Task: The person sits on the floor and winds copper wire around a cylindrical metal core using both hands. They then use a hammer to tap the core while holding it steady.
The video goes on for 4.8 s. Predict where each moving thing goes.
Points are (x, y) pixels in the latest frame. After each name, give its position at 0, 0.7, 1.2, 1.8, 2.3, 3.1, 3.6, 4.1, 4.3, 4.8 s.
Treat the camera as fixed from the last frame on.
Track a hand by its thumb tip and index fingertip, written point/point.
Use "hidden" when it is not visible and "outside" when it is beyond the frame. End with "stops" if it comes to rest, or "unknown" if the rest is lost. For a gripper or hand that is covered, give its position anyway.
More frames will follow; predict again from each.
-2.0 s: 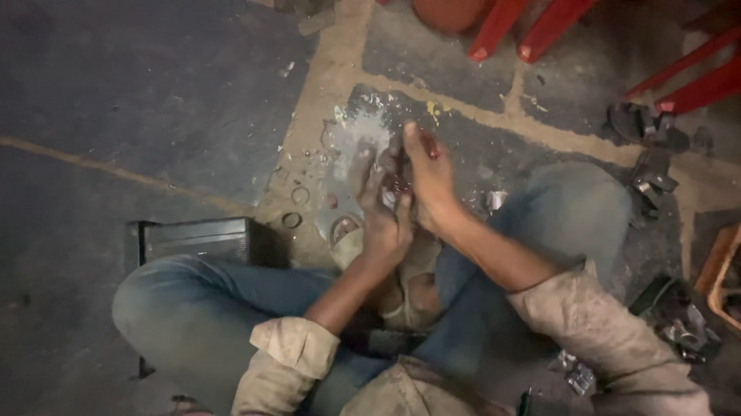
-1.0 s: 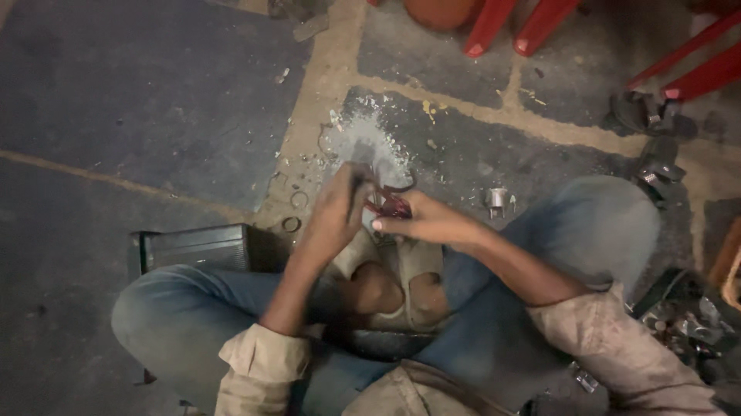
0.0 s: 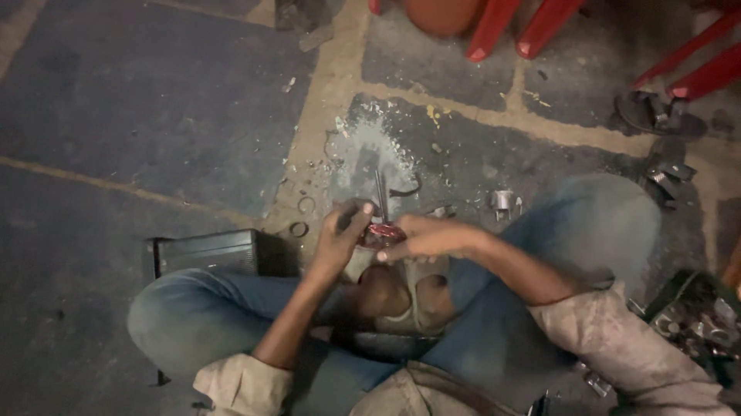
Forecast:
bundle of reddish copper wire: (383, 233) (372, 252) (360, 250) (351, 257) (323, 176) (369, 233) (224, 129) (368, 276) (343, 270) (339, 239)
left hand: (369, 207)/(375, 214) (357, 274)/(362, 244) (347, 272)/(348, 249) (337, 275)/(338, 252) (313, 200)/(299, 185) (353, 269)/(354, 229) (227, 161)/(202, 150) (335, 305)/(330, 278) (326, 296)/(311, 270) (325, 260)/(322, 245)
right hand: (379, 258)/(397, 260) (370, 278)/(363, 276) (363, 273)/(360, 262) (364, 225)/(355, 215) (351, 232)/(343, 225) (360, 210)/(354, 199) (342, 247)/(333, 243) (347, 205)/(341, 190) (375, 227)/(368, 216) (385, 311)/(378, 292)

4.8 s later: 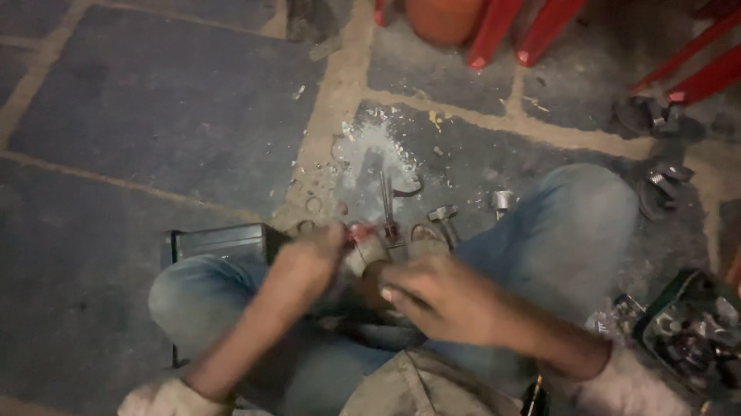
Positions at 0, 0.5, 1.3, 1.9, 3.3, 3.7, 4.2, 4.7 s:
bundle of reddish copper wire: (353, 235) (331, 244) (360, 307) (413, 338) (284, 214) (346, 288) (390, 326) hidden
left hand: (339, 254)/(337, 240) (318, 268)/(306, 239) (321, 329)/(319, 313) (373, 339)/(379, 327) (261, 234)/(267, 226) (310, 313)/(308, 301) (358, 333)/(358, 322) (347, 320)/(356, 298)
right hand: (397, 301)/(390, 285) (371, 272)/(366, 263) (371, 255)/(366, 236) (390, 256)/(386, 241) (357, 327)/(361, 323) (366, 236)/(362, 219) (372, 241)/(367, 231) (384, 271)/(376, 257)

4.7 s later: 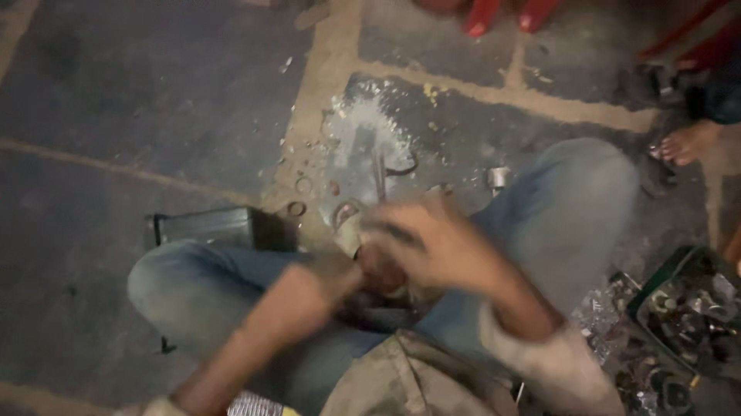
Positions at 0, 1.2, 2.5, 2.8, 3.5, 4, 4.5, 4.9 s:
bundle of reddish copper wire: hidden (258, 97) (254, 147) (268, 157) (293, 175) (308, 185) (242, 141) (382, 320)
left hand: (346, 291)/(355, 269) (219, 89)/(234, 109) (217, 148)/(226, 180) (323, 214)/(323, 202) (346, 245)/(342, 233) (288, 184)/(286, 189) (223, 155)/(227, 163) (327, 297)/(322, 294)
right hand: (384, 241)/(375, 226) (338, 240)/(346, 242) (313, 244)/(330, 239) (376, 174)/(382, 173) (375, 176)/(384, 182) (344, 241)/(360, 246) (318, 292)/(334, 302) (350, 164)/(347, 176)

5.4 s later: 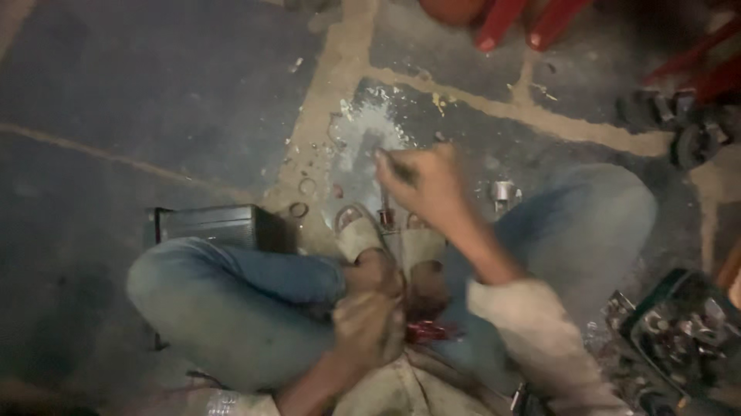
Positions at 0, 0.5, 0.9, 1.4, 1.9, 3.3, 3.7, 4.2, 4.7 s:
bundle of reddish copper wire: (426, 332) (402, 297) (323, 241) (325, 242) hidden (306, 166) (349, 199) (389, 248) (382, 256)
left hand: (383, 289)/(375, 286) (361, 265)/(355, 263) (301, 229)/(295, 235) (309, 227)/(305, 233) (329, 240)/(322, 244) (292, 157)/(292, 171) (332, 209)/(320, 196) (357, 239)/(357, 232) (356, 233)/(351, 214)
right hand: (384, 180)/(393, 188) (391, 219)/(396, 222) (360, 263)/(367, 263) (355, 257)/(359, 249) (365, 245)/(375, 249) (337, 249)/(349, 256) (329, 230)/(340, 238) (355, 189)/(359, 196) (366, 198)/(380, 211)

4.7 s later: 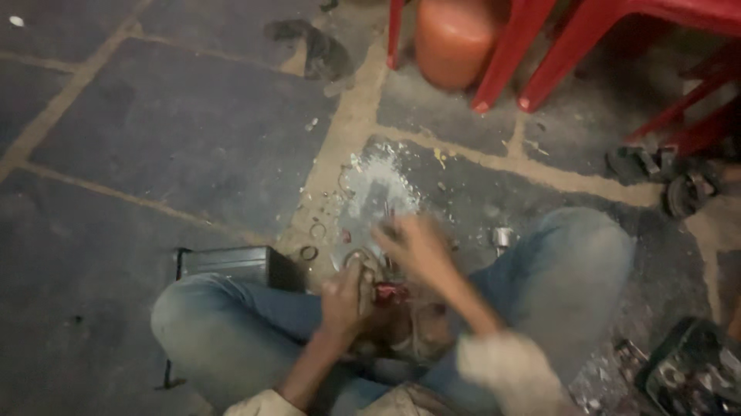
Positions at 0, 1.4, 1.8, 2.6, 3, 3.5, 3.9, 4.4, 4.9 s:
bundle of reddish copper wire: (390, 292) (366, 266) (385, 273) (312, 211) (334, 257) (322, 277) (390, 331) (391, 332) (403, 354)
left hand: (366, 271)/(362, 253) (337, 256)/(334, 254) (364, 259)/(358, 248) (278, 218)/(281, 226) (301, 257)/(307, 256) (292, 268)/(296, 272) (348, 306)/(345, 311) (348, 305)/(343, 307) (351, 322)/(347, 324)
right hand: (375, 239)/(387, 251) (346, 262)/(353, 269) (382, 213)/(394, 222) (329, 316)/(347, 336) (335, 300)/(353, 280) (338, 288)/(355, 303) (359, 234)/(362, 241) (361, 239)/(373, 253) (362, 252)/(373, 266)

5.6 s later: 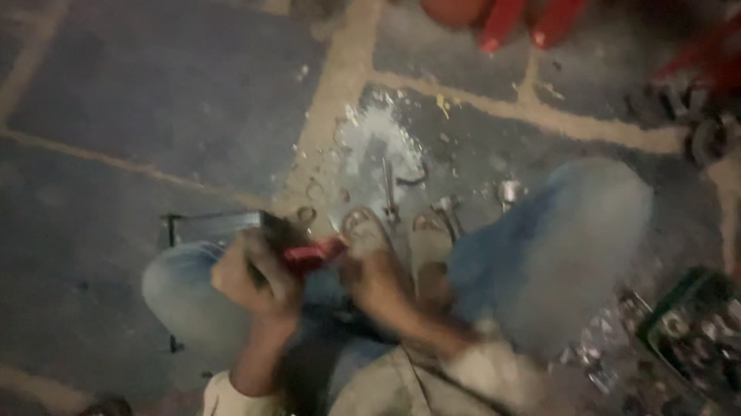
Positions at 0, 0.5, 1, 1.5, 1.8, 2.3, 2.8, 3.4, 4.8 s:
bundle of reddish copper wire: (313, 254) (352, 262) (394, 288) (328, 230) (298, 228) (332, 246) (382, 296) (401, 347) (286, 221)
thin metal shaft with wire spool core: (389, 193) (389, 193) (389, 193) (389, 193) (389, 193) (389, 193) (389, 193) (381, 189) (389, 233)
left hand: (275, 245)/(282, 253) (317, 250)/(319, 253) (366, 271)/(360, 266) (293, 214)/(302, 220) (245, 221)/(263, 224) (294, 229)/(300, 237) (340, 269)/(349, 286) (368, 313)/(368, 312) (234, 212)/(256, 223)
right hand: (337, 248)/(340, 270) (344, 233)/(357, 249) (371, 242)/(386, 246) (349, 278)/(350, 273) (330, 269)/(328, 259) (342, 297)/(350, 302) (379, 190)/(391, 172) (381, 178)/(390, 167) (370, 257)/(380, 241)

